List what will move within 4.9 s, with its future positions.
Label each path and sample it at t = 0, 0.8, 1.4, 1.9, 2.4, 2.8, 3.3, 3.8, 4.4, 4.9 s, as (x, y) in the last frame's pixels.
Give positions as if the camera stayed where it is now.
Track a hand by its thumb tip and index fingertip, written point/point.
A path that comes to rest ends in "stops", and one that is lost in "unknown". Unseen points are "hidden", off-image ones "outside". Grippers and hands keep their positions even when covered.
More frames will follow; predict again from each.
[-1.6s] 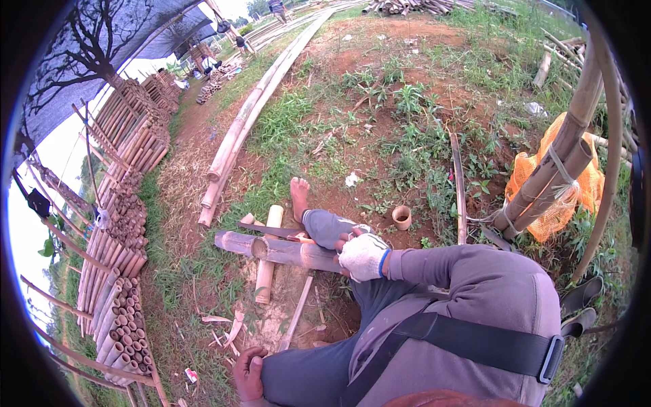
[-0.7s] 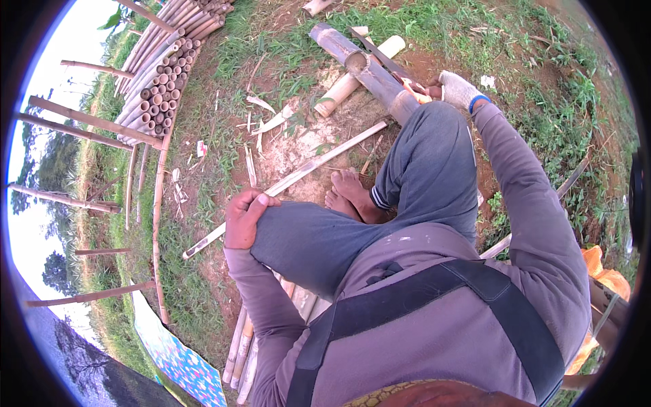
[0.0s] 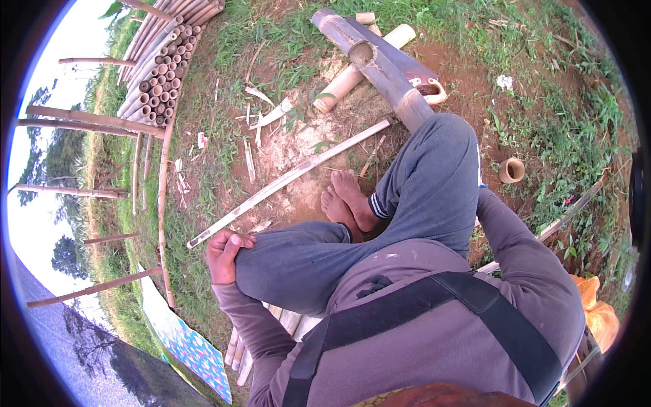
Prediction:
hand saw with orange handle: (409, 67) (405, 58) (410, 30) outside outside outside outside (481, 57) (477, 99) (475, 90)
left hand: (235, 235)/(241, 242) (243, 225)/(247, 223) (249, 206)/(255, 205) (255, 203)/(259, 201) (257, 205)/(259, 199) (259, 204)/(259, 201) (256, 185)/(259, 181) (260, 178)/(264, 177) (261, 168)/(261, 166) (257, 182)/(256, 179)
right hand: (453, 189)/(457, 185) (439, 113)/(432, 103) (439, 83)/(444, 74) outside outside (430, 23)/(440, 21) (442, 38)/(449, 37) (475, 105)/(486, 111) (466, 136)/(475, 140) (385, 3)/(399, 14)

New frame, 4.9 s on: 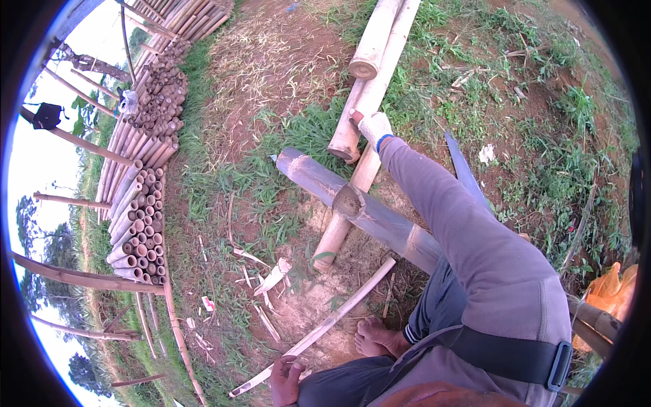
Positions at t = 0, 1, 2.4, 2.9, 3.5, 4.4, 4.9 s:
long pale bamboo pole: (384, 69) (480, 124) (321, 244) (305, 292) (305, 292) (305, 292) (350, 191)
thin split bamboo strip: (320, 331) (320, 331) (306, 341) (301, 354) (283, 369) (280, 338) (287, 318)
left hand: (298, 368)/(293, 360) (344, 317)/(333, 288) (261, 378)/(273, 370) (306, 349)/(314, 349) (279, 367)/(283, 361) (280, 350)/(278, 353) (328, 284)/(304, 259)
right hand: (345, 120)/(361, 125) (421, 244)/(415, 242) (324, 338)/(326, 326) (386, 285)/(376, 283) (362, 264)/(344, 261) (325, 267)/(312, 257) (335, 265)/(324, 246)

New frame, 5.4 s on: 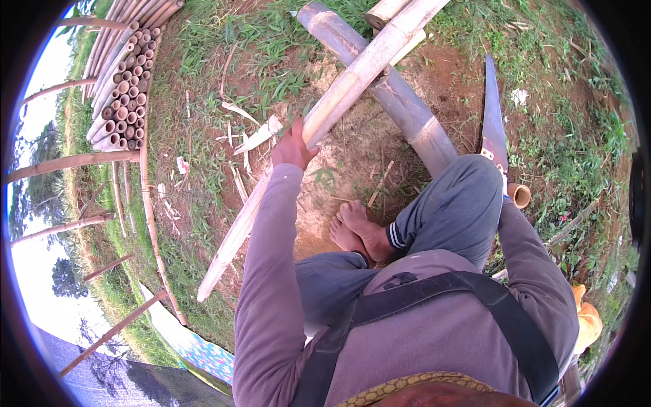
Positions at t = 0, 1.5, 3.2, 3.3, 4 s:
hand saw with orange handle: (493, 122) (374, 81) (349, 113) (350, 116) (407, 151)
long pale bamboo pole: (378, 56) (382, 53) (378, 58) (376, 60) (371, 67)
thin split bamboo strip: (310, 132) (312, 131) (284, 225) stops
left hand: (317, 150)/(298, 119) (318, 150)/(299, 120) (305, 159)/(291, 132) (306, 160)/(292, 133) (311, 158)/(294, 134)
right hand: (482, 174)/(486, 173) (414, 118)/(420, 112) (386, 137)/(392, 113) (387, 137)/(394, 113) (446, 192)/(448, 166)

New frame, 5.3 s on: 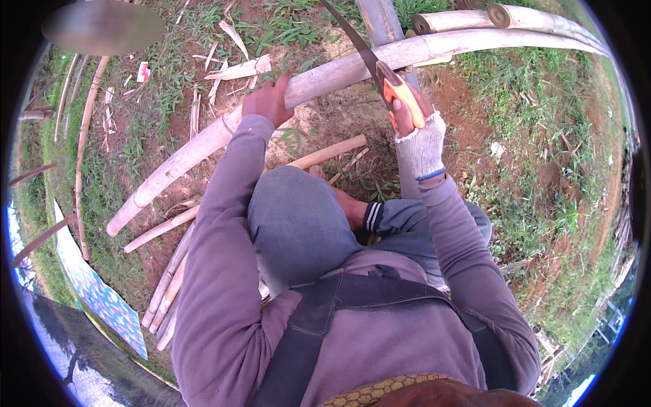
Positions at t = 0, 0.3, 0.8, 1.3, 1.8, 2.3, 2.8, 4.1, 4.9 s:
hand saw with orange handle: (374, 67) (408, 153) (397, 130) (389, 111) (365, 69) (399, 127) (387, 102) (372, 78) (394, 125)
long pale bamboo pole: (397, 55) (386, 55) (382, 57) (385, 54) (388, 55) (391, 55) (390, 54) (391, 57) (383, 54)
right hand: (397, 112)/(405, 95) (429, 207)/(434, 184) (420, 188)/(428, 166) (414, 160)/(421, 139) (383, 110)/(395, 98) (420, 185)/(425, 178) (407, 150)/(414, 144) (390, 118)/(397, 112) (412, 179)/(415, 170)

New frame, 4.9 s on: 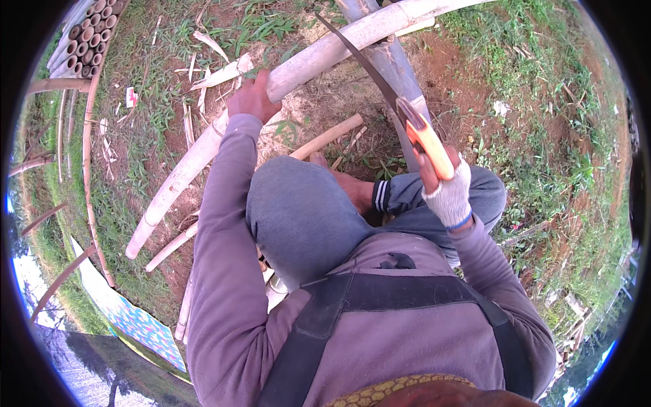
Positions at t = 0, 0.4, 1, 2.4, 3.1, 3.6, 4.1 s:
hand saw with orange handle: (392, 99) (353, 41) (365, 64) (365, 63) (344, 30) stops
right hand: (417, 153)/(420, 144) (382, 82)/(389, 77) (396, 114)/(402, 110) (397, 108)/(400, 101) (368, 67)/(378, 70) stops

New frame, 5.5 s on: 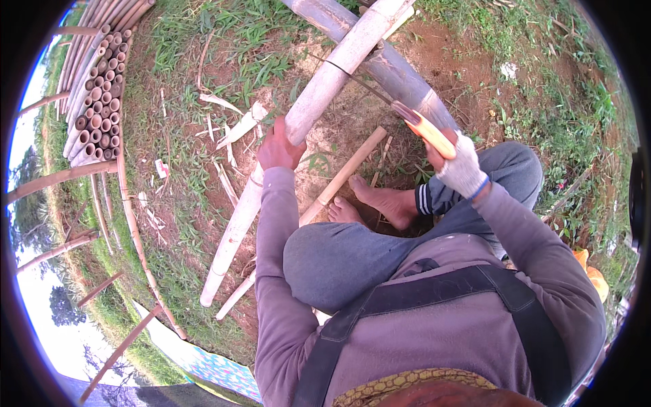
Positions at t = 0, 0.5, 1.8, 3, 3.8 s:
hand saw with orange handle: (392, 103) (364, 78) (360, 174) stops
long pale bamboo pole: (358, 43) (362, 40) outside stops
short pale bamboo section: hidden hidden (268, 268) (349, 347) (340, 369)
left hand: (303, 142)/(280, 118) (303, 143)/(281, 117) (262, 245)/(271, 234) (334, 355)/(349, 367) (315, 313)/(306, 317)
right hand: (424, 146)/(425, 139) (393, 118)/(400, 115) (413, 131)/(399, 105) (374, 127)/(369, 123) (375, 191)/(379, 175)

